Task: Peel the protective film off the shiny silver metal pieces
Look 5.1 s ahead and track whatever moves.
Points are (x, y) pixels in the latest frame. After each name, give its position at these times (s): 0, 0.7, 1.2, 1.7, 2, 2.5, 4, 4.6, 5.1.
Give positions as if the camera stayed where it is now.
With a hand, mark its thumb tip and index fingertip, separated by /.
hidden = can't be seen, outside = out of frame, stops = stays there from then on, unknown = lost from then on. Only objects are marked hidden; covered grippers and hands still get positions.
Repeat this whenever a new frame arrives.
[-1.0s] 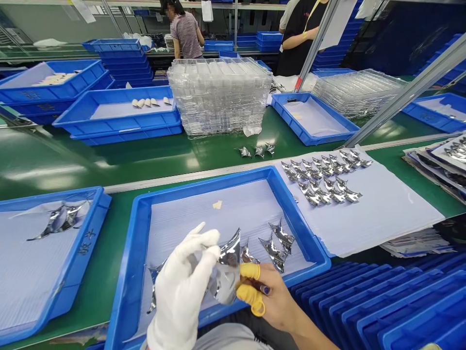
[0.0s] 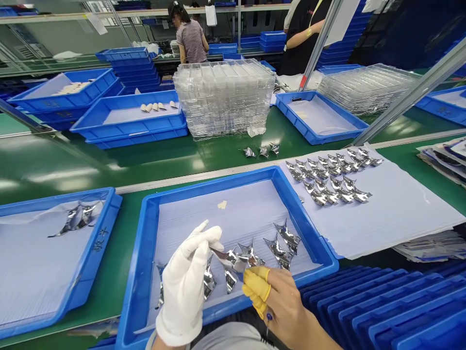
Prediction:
shiny silver metal piece: (232, 261) (251, 265) (247, 270) (239, 269) (239, 268) (241, 267) (245, 276) (249, 283) (250, 277)
slim pen-like tool with blue end: (269, 317) (271, 297) (269, 307) (268, 325) (269, 322) (276, 286) (288, 280) (285, 273) (287, 280)
left hand: (204, 244)/(209, 232) (223, 273)/(230, 264) (224, 268)/(230, 262) (223, 260)/(222, 255) (222, 259)/(222, 254) (226, 253)/(226, 246) (230, 236)/(226, 229) unknown
right hand: (259, 286)/(240, 288) (260, 274)/(241, 278) (257, 280)/(244, 287) (262, 290)/(250, 306) (263, 290)/(248, 304) (250, 282)/(254, 300) (258, 281)/(256, 290) (251, 263)/(263, 278) (255, 275)/(262, 281)

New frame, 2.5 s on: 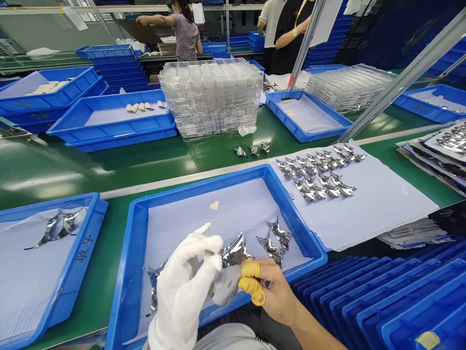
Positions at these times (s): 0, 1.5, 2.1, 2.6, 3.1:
shiny silver metal piece: (229, 266) (232, 275) (237, 282) (238, 275) (238, 265)
slim pen-like tool with blue end: (264, 283) (274, 276) (272, 269) (274, 276) (274, 294)
left hand: (214, 254)/(213, 246) (218, 236)/(215, 229) unknown
right hand: (238, 281)/(243, 298) (245, 279)/(244, 288) (238, 262)/(251, 276) (242, 274)/(251, 278) (245, 283)/(250, 295)

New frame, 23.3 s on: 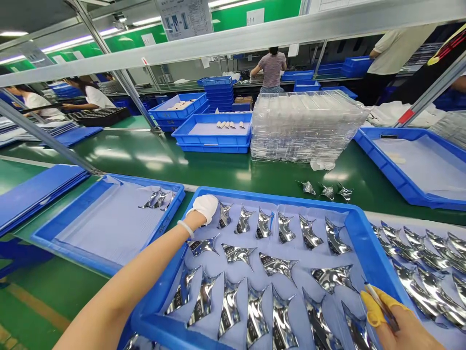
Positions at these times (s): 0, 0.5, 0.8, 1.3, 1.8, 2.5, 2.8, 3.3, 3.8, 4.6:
shiny silver metal piece: (206, 214) (214, 218) (267, 322) (282, 316) (290, 344) (286, 343) outside outside outside outside
slim pen-like tool with blue end: hidden (359, 316) (317, 328) outside outside outside outside outside hidden hidden
left hand: (218, 210)/(215, 203) (211, 201)/(211, 202) (251, 282)/(252, 275) (279, 324)/(264, 272) (254, 327)/(272, 309) (262, 323)/(268, 301) (258, 321)/(270, 312) (260, 323)/(275, 324) (260, 321)/(275, 322) (261, 322)/(273, 316)

